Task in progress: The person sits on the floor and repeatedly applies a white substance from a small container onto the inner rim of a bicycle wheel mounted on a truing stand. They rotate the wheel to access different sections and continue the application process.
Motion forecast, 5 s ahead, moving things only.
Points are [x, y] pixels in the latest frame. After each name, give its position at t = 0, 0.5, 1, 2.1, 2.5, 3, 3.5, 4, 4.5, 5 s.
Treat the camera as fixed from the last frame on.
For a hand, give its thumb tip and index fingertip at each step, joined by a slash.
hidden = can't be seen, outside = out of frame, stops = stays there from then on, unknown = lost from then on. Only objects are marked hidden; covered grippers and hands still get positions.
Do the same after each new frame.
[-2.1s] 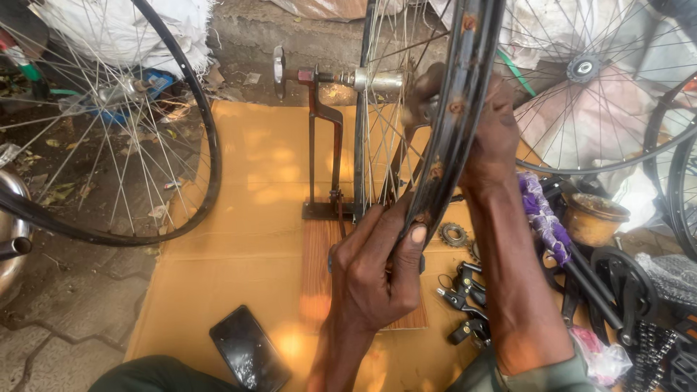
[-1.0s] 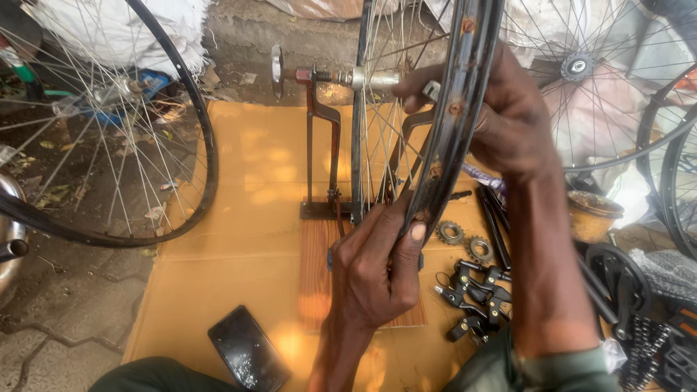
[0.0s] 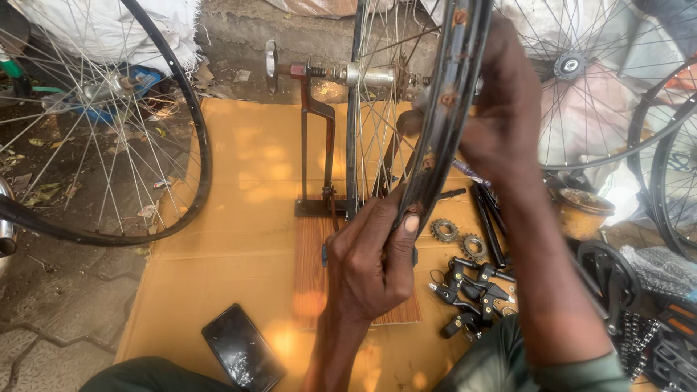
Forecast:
black-rimmed spoked bicycle wheel: [409, 87] [410, 87] [408, 89] [410, 92] [407, 90] [409, 88] [412, 87] [410, 90] [408, 106] [406, 139]
small round silver spoke wrench: [425, 98] hidden hidden hidden [471, 97] [429, 66] [430, 75] [423, 71] hidden hidden
left hand: [406, 212]/[408, 183] [404, 212]/[409, 186] [403, 214]/[407, 187] [408, 201]/[412, 176] [428, 177]/[408, 142] [406, 199]/[407, 203] [408, 212]/[406, 226] [409, 210]/[400, 225] [407, 220]/[386, 171] [388, 241]/[394, 206]
right hand: [404, 112]/[457, 83] [456, 112]/[472, 95] [424, 114]/[424, 87] [440, 95]/[425, 48] [447, 119]/[470, 76] [439, 57]/[419, 38] [419, 74]/[447, 66] [416, 65]/[453, 65] [441, 67]/[429, 79] [457, 114]/[465, 118]

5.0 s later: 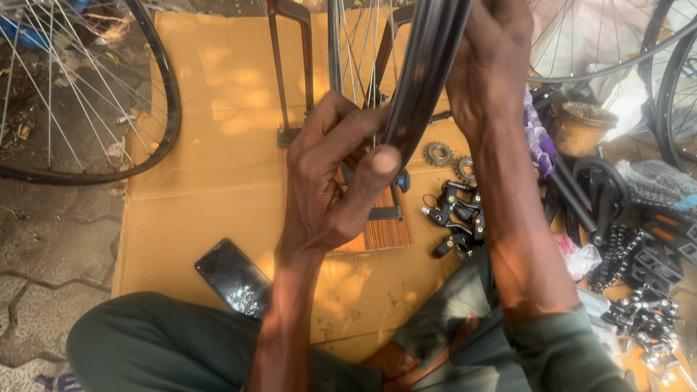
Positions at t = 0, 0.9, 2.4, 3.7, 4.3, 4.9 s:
black-rimmed spoked bicycle wheel: [394, 33] [401, 76] [432, 61] [427, 54] [434, 54] [400, 51]
left hand: [376, 159]/[382, 122] [419, 111]/[372, 115] [457, 97]/[411, 103] [444, 105]/[405, 126] [457, 83]/[421, 94] [409, 111]/[382, 109]
right hand: [457, 5]/[466, 11] [395, 218]/[405, 216] [398, 223]/[405, 214] [397, 222]/[403, 213] [398, 222]/[403, 215] [404, 213]/[406, 211]

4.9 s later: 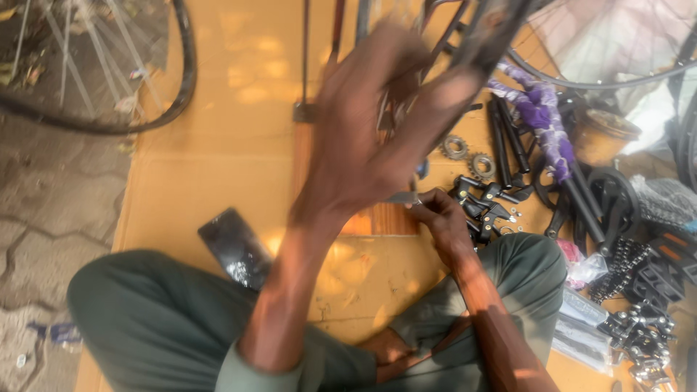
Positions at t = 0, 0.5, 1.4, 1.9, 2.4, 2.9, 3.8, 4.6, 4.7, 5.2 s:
black-rimmed spoked bicycle wheel: [446, 27] [402, 41] outside outside outside outside outside outside outside outside
small round silver spoke wrench: [414, 203] [435, 160] [421, 128] [437, 70] outside outside outside outside outside outside
left hand: [447, 92]/[415, 89] [353, 180]/[356, 163] [379, 170]/[367, 140] [410, 123]/[413, 112] [412, 127]/[414, 119] [419, 126]/[415, 130] [418, 122]/[409, 140] [431, 109]/[425, 111] [439, 104]/[424, 76] [414, 125]/[409, 138]
right hand: [410, 205]/[413, 203] [424, 183]/[450, 158] [416, 130]/[433, 79] outside outside outside outside outside outside outside

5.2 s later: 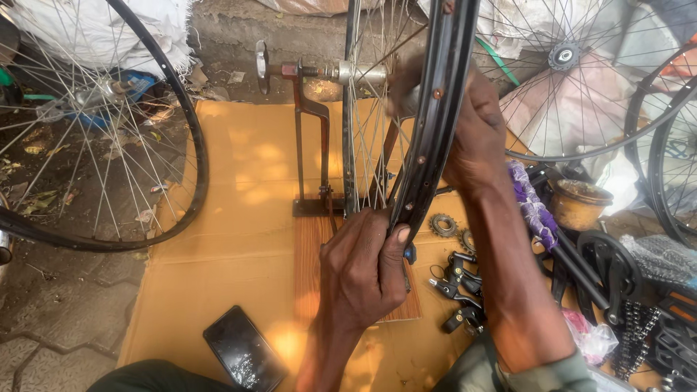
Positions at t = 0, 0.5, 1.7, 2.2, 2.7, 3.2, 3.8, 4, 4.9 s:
small round silver spoke wrench: [412, 100] [421, 104] [428, 35] [419, 64] [411, 89] hidden hidden hidden [415, 107]
left hand: [396, 222]/[394, 232] [400, 226]/[394, 241] [410, 203]/[396, 225] [430, 156]/[413, 134] [398, 206]/[393, 162] [403, 203]/[397, 167] [402, 203]/[398, 169] [412, 198]/[399, 160] [407, 205]/[406, 179]
right hand: [440, 76]/[405, 76] [414, 115]/[421, 96] [445, 65]/[446, 50] [435, 62]/[453, 56] [438, 58]/[403, 65] [390, 64]/[447, 75] [371, 108]/[418, 106] [399, 102]/[439, 104] [414, 103]/[427, 83]

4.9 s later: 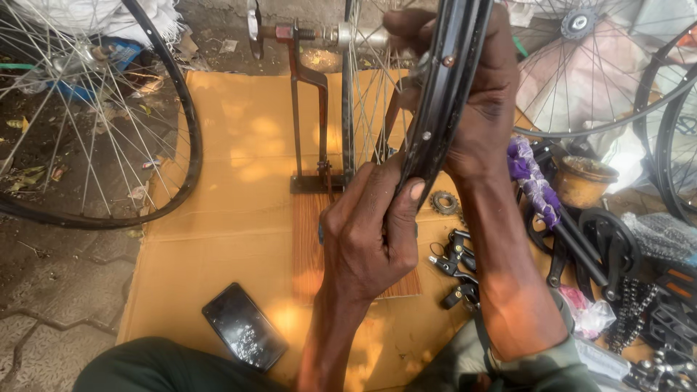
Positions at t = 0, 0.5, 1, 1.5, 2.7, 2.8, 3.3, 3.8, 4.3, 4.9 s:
small round silver spoke wrench: [421, 70] [421, 64] [421, 58] [420, 52] [423, 49] [424, 59] [421, 72] [419, 84] [445, 79] [480, 72]
left hand: [410, 176]/[410, 149] [407, 179]/[410, 164] [412, 168]/[408, 157] [408, 181]/[408, 158] [407, 180]/[408, 167] [406, 181]/[410, 170] [408, 184]/[409, 174] [404, 186]/[407, 180] [426, 165]/[414, 149] [433, 157]/[412, 139]
right hand: [421, 65]/[435, 44] [425, 82]/[455, 72] [402, 84]/[442, 65] [424, 46]/[410, 19] [447, 54]/[454, 49] [463, 50]/[454, 50] [401, 34]/[453, 65] [380, 94]/[423, 82] [471, 24]/outside [475, 89]/[466, 72]

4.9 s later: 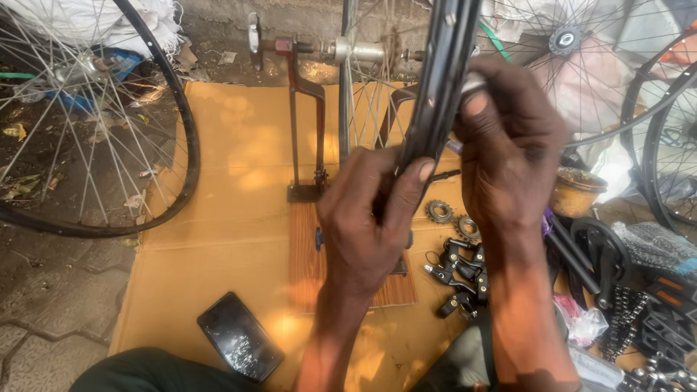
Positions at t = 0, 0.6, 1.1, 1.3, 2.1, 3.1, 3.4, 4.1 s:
black-rimmed spoked bicycle wheel: [403, 68] [405, 70] [407, 70] [404, 71] [402, 83] [395, 153] [397, 159] [402, 161]
small round silver spoke wrench: [470, 87] [412, 90] [421, 85] [420, 85] [416, 86] [409, 279] [401, 278] [398, 279]
left hand: [427, 167]/[407, 150] [398, 203]/[401, 180] [400, 202]/[403, 181] [398, 202]/[399, 179] [405, 209]/[406, 188] [324, 197]/[338, 189] [340, 188]/[351, 183] [421, 216]/[383, 208]
right hand: [466, 103]/[458, 87] [435, 65]/[406, 81] [389, 87]/[443, 84] [393, 73]/[439, 96] [409, 114]/[424, 87] [401, 283]/[407, 274] [394, 290]/[395, 278] [389, 292]/[395, 279]

